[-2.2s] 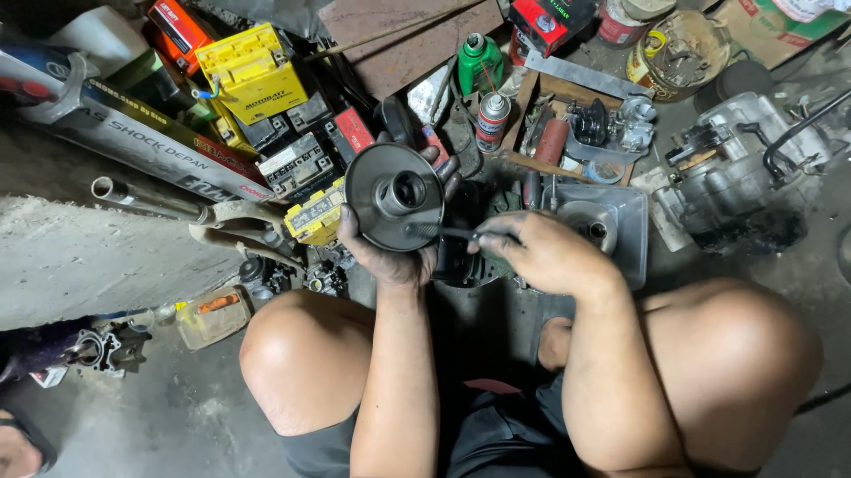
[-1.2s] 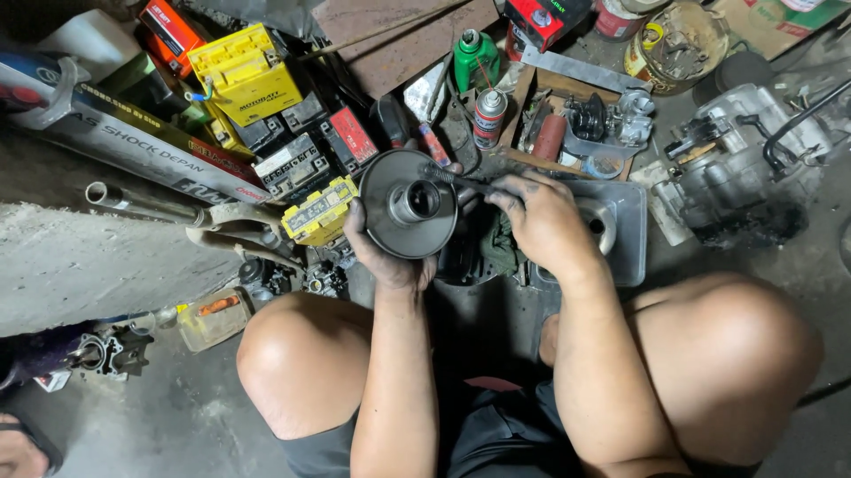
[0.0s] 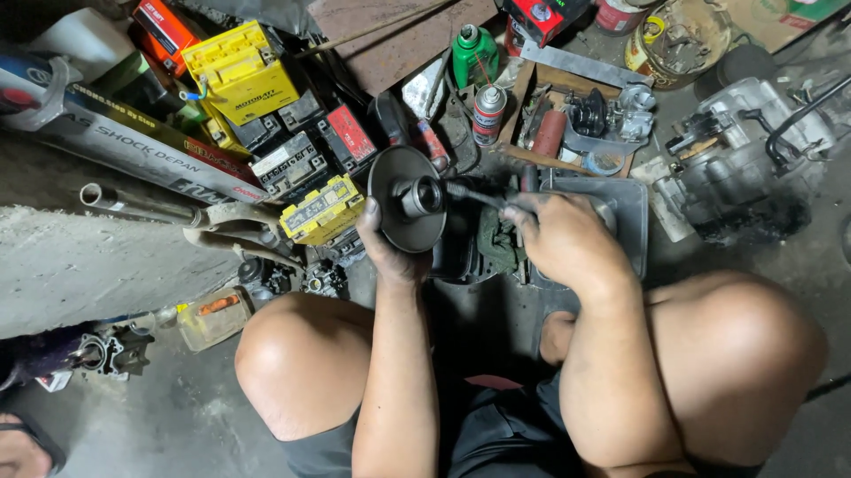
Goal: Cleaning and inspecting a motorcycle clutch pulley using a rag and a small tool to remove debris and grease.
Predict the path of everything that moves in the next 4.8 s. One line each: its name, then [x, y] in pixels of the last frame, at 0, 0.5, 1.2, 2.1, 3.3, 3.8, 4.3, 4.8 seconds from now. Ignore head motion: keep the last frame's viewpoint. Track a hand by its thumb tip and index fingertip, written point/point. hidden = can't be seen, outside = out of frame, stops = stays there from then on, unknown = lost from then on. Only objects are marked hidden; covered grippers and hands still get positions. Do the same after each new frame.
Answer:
small dark cleaning brush: [492, 200] [490, 201] [486, 198] [424, 195] [427, 218] [446, 230] [448, 230] [474, 205]
left hand: [362, 198]/[395, 174] [359, 189]/[395, 160] [364, 194]/[394, 167] [338, 200]/[389, 155] [338, 192]/[382, 156] [333, 198]/[373, 160] [331, 203]/[371, 162] [326, 204]/[366, 161]
right hand: [518, 212]/[514, 208] [525, 217]/[523, 213] [503, 201]/[495, 202] [455, 223]/[448, 215] [467, 232]/[456, 233] [483, 235]/[474, 233] [477, 235]/[473, 231] [496, 214]/[491, 207]

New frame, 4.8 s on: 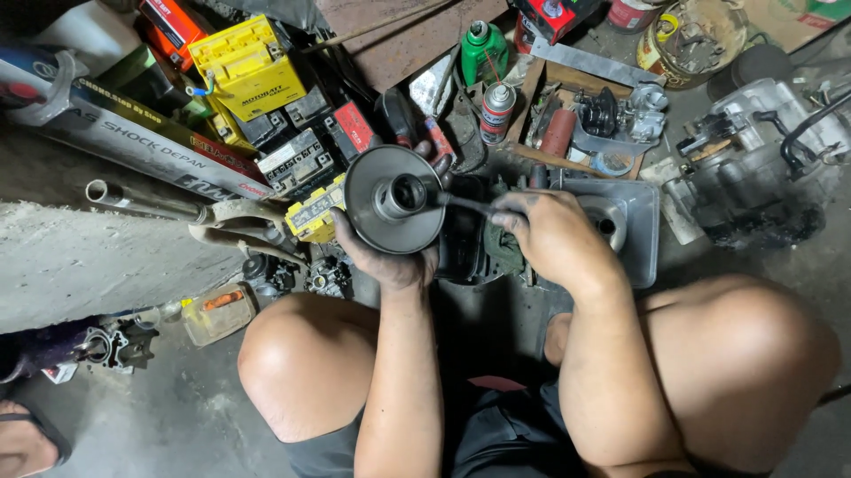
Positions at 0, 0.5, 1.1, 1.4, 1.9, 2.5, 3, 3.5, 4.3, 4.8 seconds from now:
round metal clutch pulley half: [395, 199] [397, 198] [405, 197] [410, 200] [398, 198] [435, 208] [442, 212] [422, 208] [411, 204] [405, 204]
small dark cleaning brush: [479, 206] [449, 229] [426, 223] [426, 228] [466, 225] [474, 189] [475, 194] [490, 189] [492, 207] [497, 207]
left hand: [327, 205]/[368, 161] [332, 207]/[367, 159] [356, 207]/[387, 163] [359, 216]/[394, 178] [328, 213]/[366, 168] [375, 189]/[420, 170] [384, 195]/[426, 183] [361, 182]/[408, 163] [351, 192]/[389, 164] [353, 208]/[386, 148]
right hand: [501, 215]/[496, 208] [474, 235]/[471, 228] [453, 244]/[452, 238] [453, 258]/[448, 252] [494, 231]/[493, 224] [508, 195]/[503, 193] [492, 198]/[490, 189] [523, 205]/[516, 192] [525, 221]/[516, 215] [517, 221]/[514, 213]

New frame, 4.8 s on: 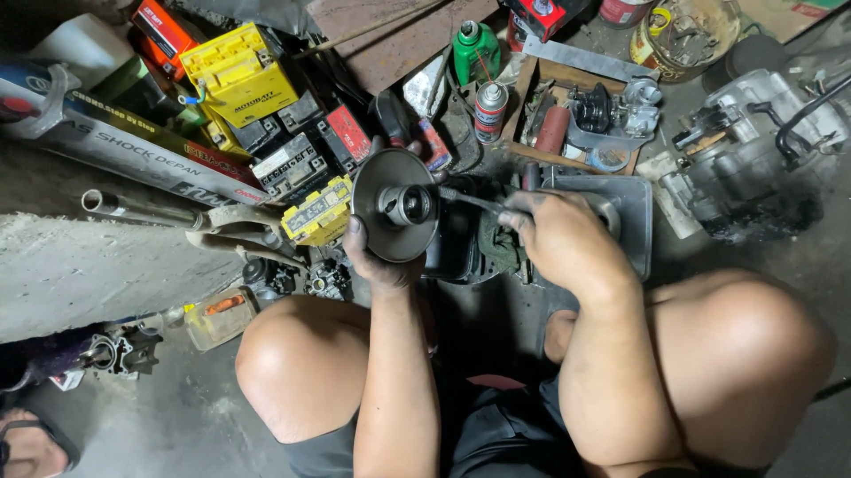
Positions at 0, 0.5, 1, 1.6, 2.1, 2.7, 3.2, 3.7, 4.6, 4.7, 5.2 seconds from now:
round metal clutch pulley half: [396, 204] [392, 204] [391, 203] [391, 204] [406, 203] [399, 200] [402, 197] [409, 195] [442, 220] [440, 220] [416, 207]
small dark cleaning brush: [489, 206] [475, 226] [473, 230] [462, 221] [450, 230] [459, 213] [473, 217] [470, 190] [458, 197] [461, 193] [490, 213]
left hand: [344, 209]/[376, 150] [348, 223]/[369, 185] [349, 214]/[370, 176] [332, 211]/[358, 147] [340, 196]/[375, 163] [335, 188]/[374, 156] [353, 180]/[390, 152] [407, 192]/[395, 136] [390, 195]/[439, 183] [389, 184]/[446, 170] [376, 175]/[422, 160]
right hand: [509, 219]/[506, 211] [502, 233]/[501, 228] [502, 240]/[499, 235] [488, 222]/[485, 217] [484, 226]/[476, 221] [483, 213]/[481, 214] [506, 220]/[508, 215] [498, 202]/[494, 192] [489, 199]/[488, 195] [491, 196]/[490, 194] [521, 229]/[520, 222]

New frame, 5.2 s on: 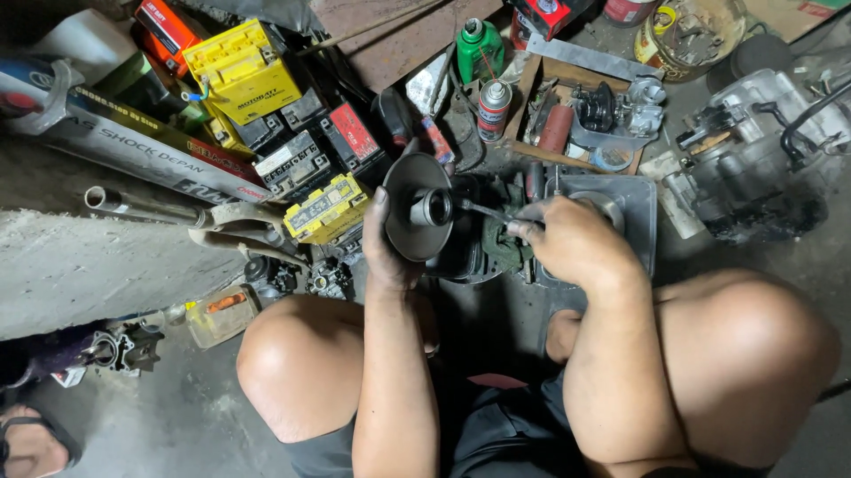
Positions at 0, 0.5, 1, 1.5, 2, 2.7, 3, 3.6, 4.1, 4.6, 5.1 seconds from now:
round metal clutch pulley half: [418, 207] [415, 204] [400, 200] [416, 203] [394, 201] [390, 202] [398, 202] [402, 200] [412, 204] [411, 204] [425, 207]
small dark cleaning brush: [492, 212] [490, 206] [473, 240] [472, 182] [452, 241] [449, 245] [439, 231] [433, 244] [429, 231] [423, 210] [444, 199]
left hand: [377, 174]/[423, 159] [371, 187]/[410, 161] [366, 206]/[378, 144] [370, 205]/[396, 165] [329, 200]/[366, 156] [321, 212]/[356, 149] [332, 206]/[364, 155] [329, 209]/[375, 161] [346, 199]/[392, 153] [346, 196]/[398, 149] [376, 200]/[413, 148]
right hand: [523, 229]/[522, 222] [516, 222]/[514, 214] [502, 248]/[501, 242] [500, 198]/[495, 186] [477, 245]/[474, 240] [475, 254]/[473, 248] [469, 235]/[467, 231] [462, 247]/[457, 248] [463, 241]/[458, 244] [450, 241]/[441, 246] [472, 237]/[461, 233]

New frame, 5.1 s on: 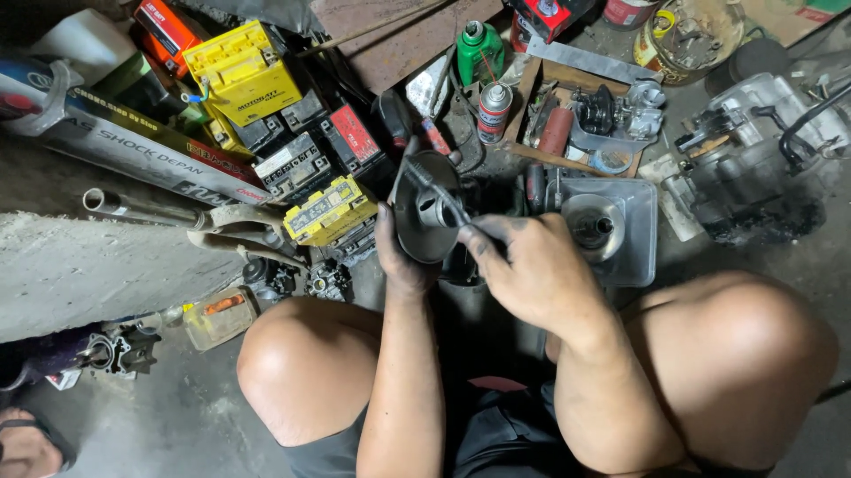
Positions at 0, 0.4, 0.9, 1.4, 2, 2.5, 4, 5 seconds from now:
round metal clutch pulley half: [428, 207] [428, 205] [425, 210] [427, 213] [452, 244] [430, 220] [421, 204] [393, 198]
small dark cleaning brush: [447, 199] [488, 186] [492, 185] [494, 197] [491, 227] [498, 214] [472, 177] [476, 215]
left hand: [379, 200]/[416, 148] [367, 199]/[409, 171] [366, 203]/[407, 186] [375, 202]/[415, 183] [419, 217]/[451, 210] [380, 198]/[425, 183] [396, 215]/[402, 180] [404, 216]/[353, 146]
right hand: [475, 237]/[463, 233] [514, 207]/[511, 203] [524, 195]/[520, 190] [528, 215]/[524, 208] [523, 228]/[518, 222] [535, 224]/[530, 221] [501, 195]/[495, 191] [503, 225]/[501, 214]

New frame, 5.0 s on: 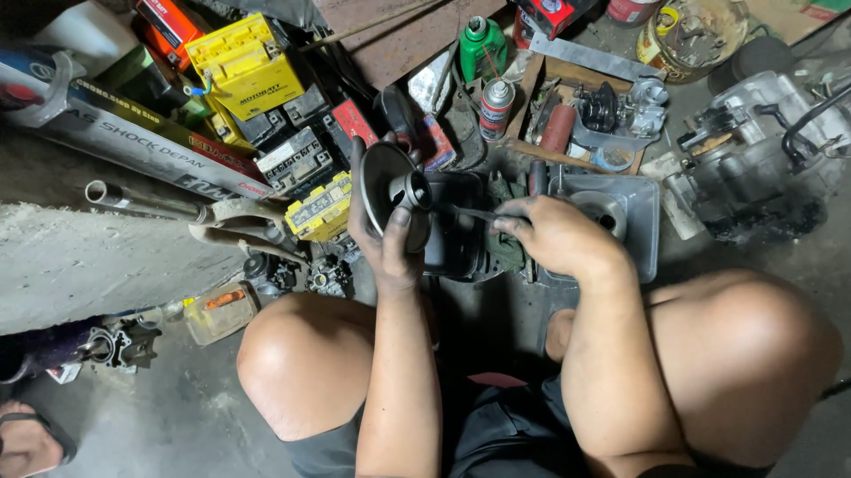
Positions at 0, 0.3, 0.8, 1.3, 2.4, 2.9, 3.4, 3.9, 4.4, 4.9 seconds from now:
round metal clutch pulley half: [395, 197] [406, 199] [403, 201] [405, 200] [469, 203] [437, 176] [377, 173] [386, 174] [380, 169] [408, 171]
small dark cleaning brush: [477, 214] [479, 216] [477, 227] [490, 205] [564, 147] [508, 156] [488, 188] [484, 198] [487, 179] [438, 195]
left hand: [406, 215]/[354, 144] [426, 223]/[371, 147] [427, 226]/[359, 146] [410, 213]/[355, 144] [414, 172]/[465, 163] [370, 165]/[428, 158] [315, 181]/[347, 162] [324, 177]/[365, 162] [317, 180]/[354, 164] [341, 177]/[386, 159]
right hand: [505, 224]/[502, 213] [504, 224]/[502, 213] [512, 234]/[507, 227] [517, 218]/[515, 208] [516, 186]/[518, 184] [518, 168]/[509, 167] [509, 187]/[508, 181] [499, 200]/[495, 197] [514, 190]/[512, 181] [463, 202]/[451, 197]

